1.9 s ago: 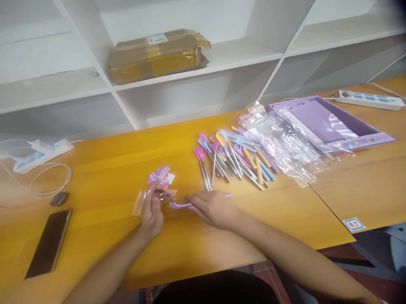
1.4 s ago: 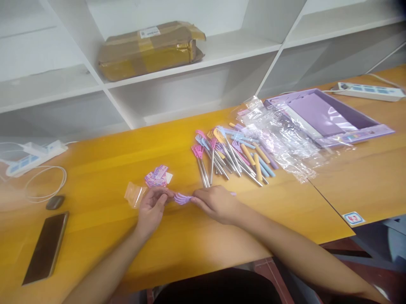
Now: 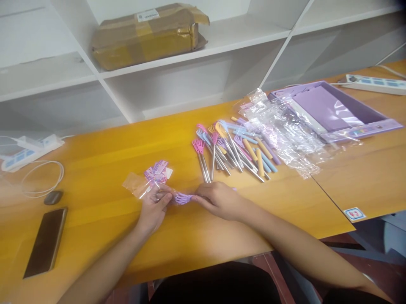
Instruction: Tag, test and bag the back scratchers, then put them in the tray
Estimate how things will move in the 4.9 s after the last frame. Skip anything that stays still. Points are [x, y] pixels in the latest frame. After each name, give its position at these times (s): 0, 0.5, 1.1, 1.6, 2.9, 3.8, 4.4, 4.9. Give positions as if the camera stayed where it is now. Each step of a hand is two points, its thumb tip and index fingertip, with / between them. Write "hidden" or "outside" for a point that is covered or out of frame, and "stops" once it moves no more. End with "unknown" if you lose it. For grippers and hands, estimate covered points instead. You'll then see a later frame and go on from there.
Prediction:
purple back scratcher with handle: [205, 196] [205, 196] [187, 192] [176, 188] [160, 184] [169, 182] [176, 179] [174, 181]
clear plastic sleeve: [143, 188] [143, 194] [148, 191] [140, 184] [150, 178] [165, 177] [175, 183] [170, 176]
left hand: [171, 193]/[169, 192] [173, 198]/[170, 194] [171, 193]/[168, 188] [160, 185]/[161, 184] [174, 197]/[177, 191] [188, 216]/[195, 221] [182, 206]/[188, 214] [183, 205]/[186, 194]
right hand: [192, 198]/[199, 204] [191, 198]/[198, 203] [194, 196]/[191, 182] [195, 192]/[191, 193] [192, 205]/[188, 202] [189, 220]/[186, 220] [195, 221]/[183, 219] [189, 221]/[187, 222]

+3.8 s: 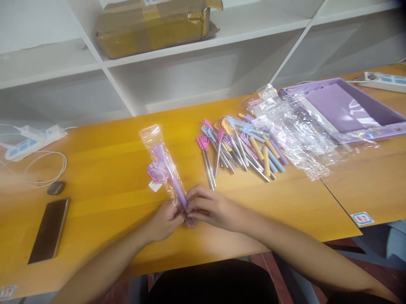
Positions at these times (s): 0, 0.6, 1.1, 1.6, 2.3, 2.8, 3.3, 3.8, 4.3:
purple back scratcher with handle: [172, 177] [179, 175] [176, 177] [177, 179] [179, 175] [173, 182] [172, 183] [174, 185] [177, 197]
clear plastic sleeve: [167, 172] [178, 178] [173, 171] [174, 175] [175, 169] [166, 172] [166, 174] [168, 176] [176, 192]
left hand: [190, 212]/[197, 217] [184, 201]/[190, 210] [185, 201]/[188, 190] [183, 203]/[190, 198] [190, 207]/[194, 197] [193, 213]/[194, 205] [191, 212]/[190, 208] [190, 210]/[192, 206] [167, 184]/[168, 178]
right hand: [192, 216]/[188, 216] [197, 218]/[185, 215] [192, 217]/[190, 218] [192, 209]/[197, 211] [191, 205]/[199, 207] [188, 209]/[196, 214] [188, 209]/[192, 219] [190, 205]/[192, 217] [196, 230]/[201, 237]

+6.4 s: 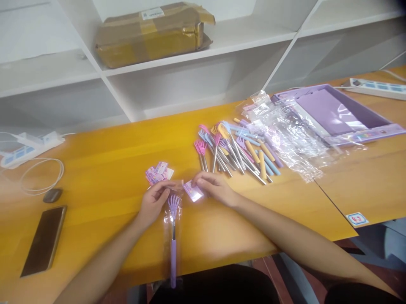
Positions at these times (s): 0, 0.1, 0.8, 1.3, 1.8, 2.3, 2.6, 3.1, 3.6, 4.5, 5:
purple back scratcher with handle: [174, 238] [175, 239] [173, 244] [175, 252] stops
clear plastic sleeve: [173, 233] [175, 234] [172, 240] [174, 246] stops
small purple and white tag: [193, 191] [192, 188] [178, 217] [183, 191] [178, 194] [178, 192] [180, 191] [180, 190] [179, 192] [176, 195] [171, 199]
left hand: [170, 188]/[174, 185] [172, 189]/[174, 187] [166, 183]/[166, 188] [172, 189]/[170, 195] [172, 189]/[171, 194] [171, 189]/[171, 191] [171, 188]/[171, 190] [171, 188]/[172, 191] [172, 188]/[172, 190] [173, 188]/[174, 192] [171, 186]/[171, 191]
right hand: [196, 182]/[194, 187] [192, 188]/[194, 184] [183, 219]/[179, 218] [191, 192]/[186, 195] [187, 198]/[188, 197] [186, 194]/[188, 195] [187, 193]/[188, 194] [187, 192]/[189, 192] [187, 193]/[189, 193] [184, 195]/[182, 193] [183, 203]/[177, 198]

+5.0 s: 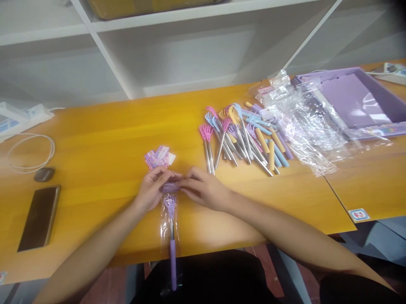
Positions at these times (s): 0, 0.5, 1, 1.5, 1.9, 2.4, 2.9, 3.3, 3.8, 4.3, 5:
purple back scratcher with handle: [172, 239] [178, 230] [175, 232] [173, 233] [176, 235] [182, 233] [183, 219] [181, 215] [360, 85] hidden hidden
clear plastic sleeve: [171, 233] [178, 224] [175, 225] [174, 226] [176, 228] [182, 226] [181, 213] [179, 210] [359, 75] hidden hidden
small purple and white tag: [171, 185] [185, 179] [181, 178] [178, 177] [180, 180] [184, 179] [172, 171] [164, 169] [363, 19] hidden hidden
left hand: [171, 172]/[171, 177] [185, 190]/[188, 178] [182, 184]/[184, 178] [178, 182]/[178, 180] [181, 184]/[181, 183] [181, 182]/[184, 180] [168, 174]/[168, 170] [161, 172]/[160, 165] [170, 179]/[172, 171] [173, 180]/[177, 177] [176, 183]/[179, 182]
right hand: [184, 190]/[178, 185] [191, 174]/[187, 173] [192, 179]/[181, 176] [186, 192]/[179, 185] [186, 193]/[187, 188] [184, 183]/[182, 173] [198, 178]/[193, 169] [187, 236]/[186, 226] [356, 104]/[358, 100] [341, 105]/[340, 104] [255, 133]/[255, 138]

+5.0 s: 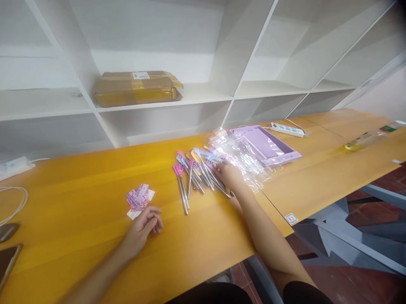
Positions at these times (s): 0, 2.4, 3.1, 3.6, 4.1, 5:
purple handle grip: hidden hidden hidden hidden [247, 179] [151, 208]
clear plastic sleeve: hidden hidden [227, 162] [225, 173] [226, 177] [226, 177]
left hand: [157, 215]/[161, 214] [160, 218]/[163, 220] [161, 219]/[164, 223] [161, 219]/[164, 224] [161, 220]/[165, 223] [152, 210]/[158, 212]
right hand: [214, 168]/[216, 171] [237, 176]/[239, 176] [244, 175]/[245, 177] [236, 179]/[240, 180] [253, 184]/[258, 187] [194, 182]/[190, 195]

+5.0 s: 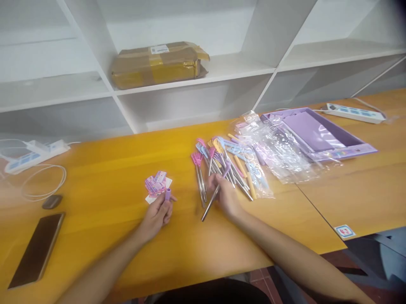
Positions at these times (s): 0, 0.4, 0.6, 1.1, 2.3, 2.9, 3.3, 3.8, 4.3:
purple claw on metal shaft: [216, 193] [212, 179] [212, 181] [212, 183] [204, 182] [202, 187] [199, 194] [197, 197] [197, 200]
purple handle grip: [167, 197] [171, 197] [171, 197] [172, 199] [167, 197] [168, 200] [170, 205] [172, 207] [173, 209]
left hand: [169, 200]/[175, 201] [170, 201]/[175, 192] [170, 200]/[176, 192] [168, 202]/[176, 194] [165, 198]/[171, 193] [167, 203]/[171, 197] [170, 207]/[174, 201] [173, 209]/[176, 203] [174, 210]/[176, 205]
right hand: [215, 174]/[210, 188] [219, 169]/[210, 178] [217, 171]/[210, 181] [214, 175]/[206, 186] [217, 170]/[220, 172] [211, 178]/[215, 179] [205, 186]/[209, 189] [203, 190]/[206, 194] [202, 194]/[205, 196]

